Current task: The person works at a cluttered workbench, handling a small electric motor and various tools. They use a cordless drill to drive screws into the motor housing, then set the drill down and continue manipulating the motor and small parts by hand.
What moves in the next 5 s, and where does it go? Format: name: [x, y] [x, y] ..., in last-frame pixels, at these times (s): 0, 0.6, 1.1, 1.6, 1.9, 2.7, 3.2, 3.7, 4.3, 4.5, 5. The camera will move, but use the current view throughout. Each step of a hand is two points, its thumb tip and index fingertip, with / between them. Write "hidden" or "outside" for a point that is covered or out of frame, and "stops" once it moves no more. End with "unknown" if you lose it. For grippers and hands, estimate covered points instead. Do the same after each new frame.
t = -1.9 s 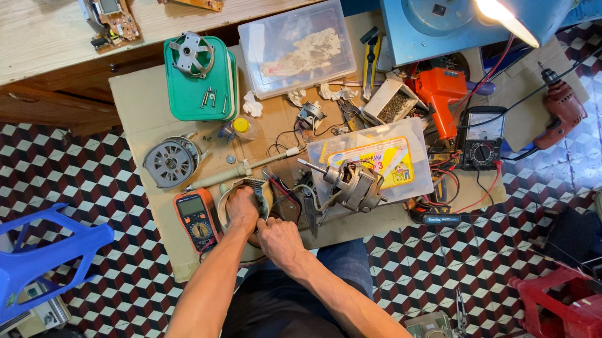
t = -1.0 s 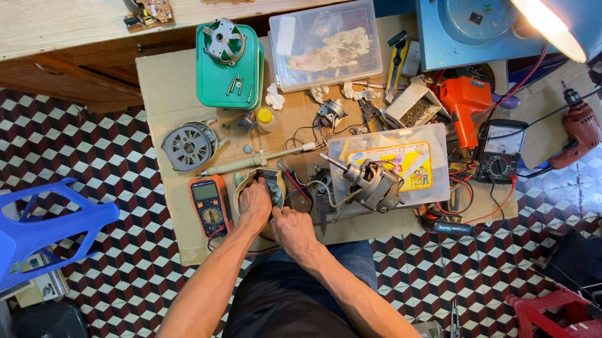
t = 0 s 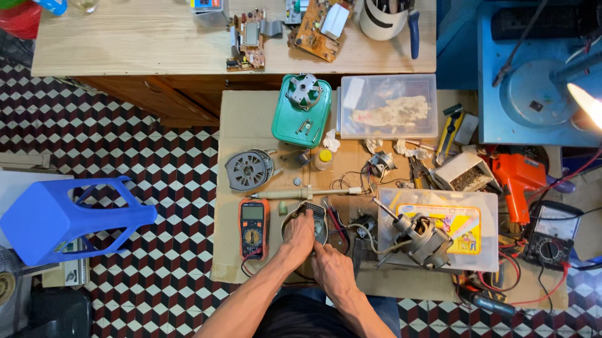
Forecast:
long metal screw: [302, 127] hidden hidden hidden [297, 123] [302, 126] [312, 138] [401, 173] [514, 161] [508, 161] [486, 173]
left hand: [310, 222]/[309, 218] [296, 131]/[290, 125] [298, 131]/[294, 129] [292, 132]/[288, 122] [298, 127]/[296, 128] [296, 117]/[297, 119] [306, 142]/[312, 139] [387, 175]/[387, 163] [447, 171]/[455, 167] [450, 169]/[457, 166] [447, 169]/[448, 168]
right hand: [314, 259]/[317, 246] [316, 256]/[321, 236] [319, 252]/[325, 234] [318, 252]/[324, 234] [320, 253]/[326, 235] [319, 251]/[327, 232] [322, 238]/[321, 224] [417, 195]/[424, 173] [524, 168]/[524, 155] [511, 175]/[517, 157] [488, 180]/[497, 172]

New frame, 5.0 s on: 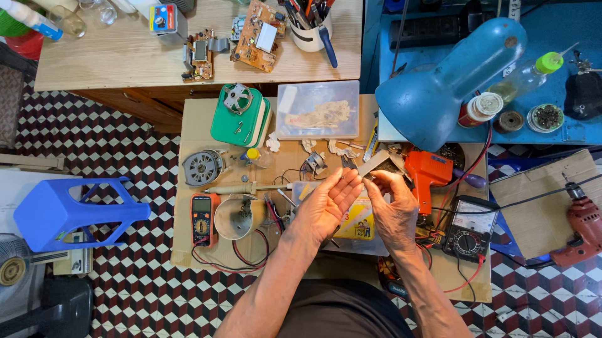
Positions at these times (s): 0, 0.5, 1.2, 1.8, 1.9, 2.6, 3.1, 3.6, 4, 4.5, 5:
long metal screw: [367, 176] [363, 178] [359, 186] [335, 221] [333, 221] [335, 222] [331, 220] [331, 225] [331, 222] [328, 217] hidden
left hand: [337, 172]/[344, 172] [339, 174]/[345, 174] [281, 175]/[289, 170] [308, 239]/[293, 221] [311, 241]/[293, 216] [324, 242]/[312, 210] [322, 242]/[309, 211] [322, 241]/[309, 210] [322, 242]/[309, 210] [322, 244]/[309, 212] [308, 248]/[295, 213]
right hand: [367, 183]/[374, 174] [365, 185]/[370, 182] [363, 193]/[368, 187] [342, 226]/[343, 220] [342, 225]/[342, 220] [342, 226]/[340, 228] [338, 225]/[336, 226] [340, 234]/[344, 226] [335, 229]/[336, 229] [333, 226]/[335, 226] [327, 224]/[330, 223]

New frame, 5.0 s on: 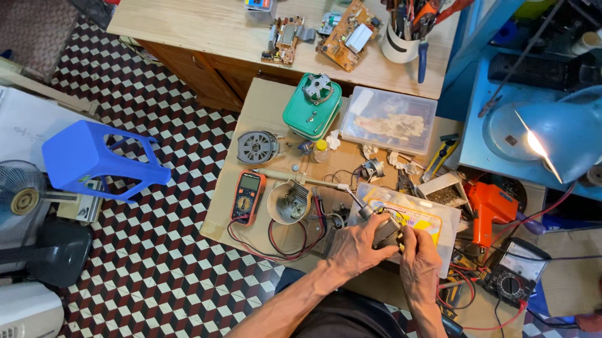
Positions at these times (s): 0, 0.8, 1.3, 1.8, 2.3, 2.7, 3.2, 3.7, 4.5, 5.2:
small electric motor with shaft: [385, 230] [391, 229] [391, 229] [391, 229] [391, 229] [391, 229] [401, 221] [395, 219] [375, 206] [391, 213]
long metal screw: [311, 116] [306, 111] [303, 108] [308, 103] [294, 92] [385, 235] [463, 260] [480, 190] [457, 205] [431, 220]
left hand: [399, 251]/[387, 213] [314, 123]/[307, 120] [304, 116]/[297, 109] [308, 106]/[302, 105] [295, 95]/[298, 100] [381, 242]/[382, 235] [427, 243]/[396, 193] [421, 242]/[397, 197] [376, 194]/[378, 192] [396, 205]/[399, 205]
right hand: [410, 232]/[408, 231] [424, 249]/[422, 246] [390, 235]/[388, 231] [378, 242]/[379, 238] [373, 239]/[374, 236] [392, 247]/[388, 240] [470, 270]/[459, 256] [487, 189]/[469, 183] [478, 196]/[471, 187] [436, 229]/[436, 222]

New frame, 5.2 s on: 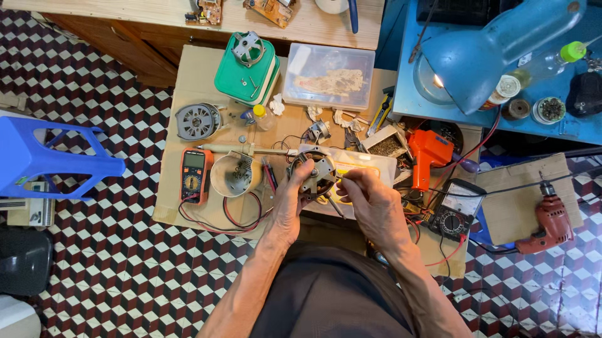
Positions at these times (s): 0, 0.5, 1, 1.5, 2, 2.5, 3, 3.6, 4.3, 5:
small electric motor with shaft: [314, 175] [314, 178] [313, 175] [316, 179] [322, 179] [323, 181] [297, 213] [306, 192] [312, 165] [341, 152]
yellow and black cordless drill: [411, 208] [411, 208] [411, 208] [411, 208] [411, 208] [411, 208] [456, 217] [566, 267] outside hidden
left hand: [306, 165]/[317, 165] [309, 171]/[311, 165] [302, 167]/[312, 166] [316, 167]/[324, 169] [326, 168]/[330, 169] [319, 168]/[328, 168] [291, 200]/[298, 196] [300, 182]/[309, 179] [313, 167]/[312, 147] [342, 149]/[339, 138]
right hand: [345, 183]/[346, 176] [339, 185]/[344, 181] [345, 188]/[340, 169] [349, 190]/[356, 174] [360, 199]/[368, 186] [441, 242]/[435, 236] [391, 228]/[393, 227] [410, 252]/[435, 250] outside [396, 245]/[405, 235]

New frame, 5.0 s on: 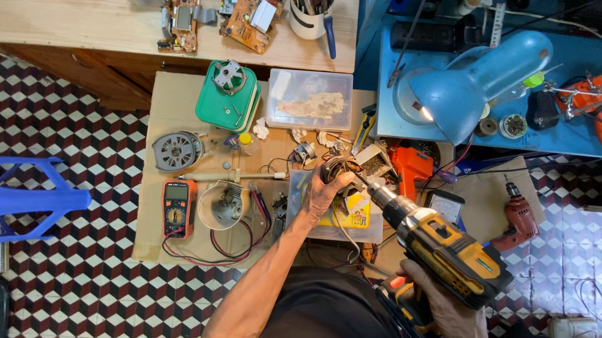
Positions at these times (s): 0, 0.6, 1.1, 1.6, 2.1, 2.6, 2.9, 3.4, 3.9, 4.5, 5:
small electric motor with shaft: [342, 175] [340, 172] [341, 172] [342, 173] [338, 173] [333, 181] [334, 181] [331, 178] [325, 177] stops
yellow and black cordless drill: [447, 253] [421, 245] [417, 244] [413, 242] [438, 261] [431, 278] [433, 283] [429, 279] [420, 273] [412, 273] [409, 272]
left hand: [349, 175]/[341, 162] [350, 174]/[340, 159] [351, 174]/[344, 160] [351, 173]/[344, 160] [354, 190]/[330, 151] [348, 198]/[324, 159] [349, 202]/[325, 161] [347, 199]/[326, 160] [340, 194]/[316, 157] stops
right hand: [409, 265]/[415, 253] [401, 261]/[408, 247] [398, 255]/[403, 241] [396, 254]/[403, 241] [411, 268]/[426, 244] [400, 275]/[406, 263] [398, 278]/[403, 267] [393, 276]/[394, 264] [386, 270]/[387, 263] stops

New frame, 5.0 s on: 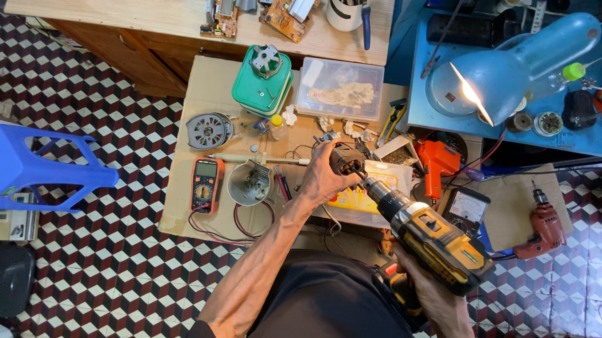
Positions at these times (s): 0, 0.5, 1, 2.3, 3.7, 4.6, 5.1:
small electric motor with shaft: [346, 161] [343, 158] [313, 149] [302, 157] [293, 167] [285, 163] [349, 168]
yellow and black cordless drill: [434, 242] [429, 238] [412, 225] [400, 211] [439, 233] [471, 250] [470, 270]
left hand: [359, 180]/[340, 142] [354, 174]/[334, 135] [310, 144]/[307, 138] [306, 153]/[301, 145] [285, 155]/[296, 157] [262, 151]/[295, 153] [342, 158]/[353, 161]
right hand: [399, 252]/[402, 245] [401, 256]/[405, 238] [383, 240]/[388, 234] [377, 233]/[378, 218] [407, 250]/[412, 232] [437, 255]/[441, 236] [432, 270]/[432, 262]

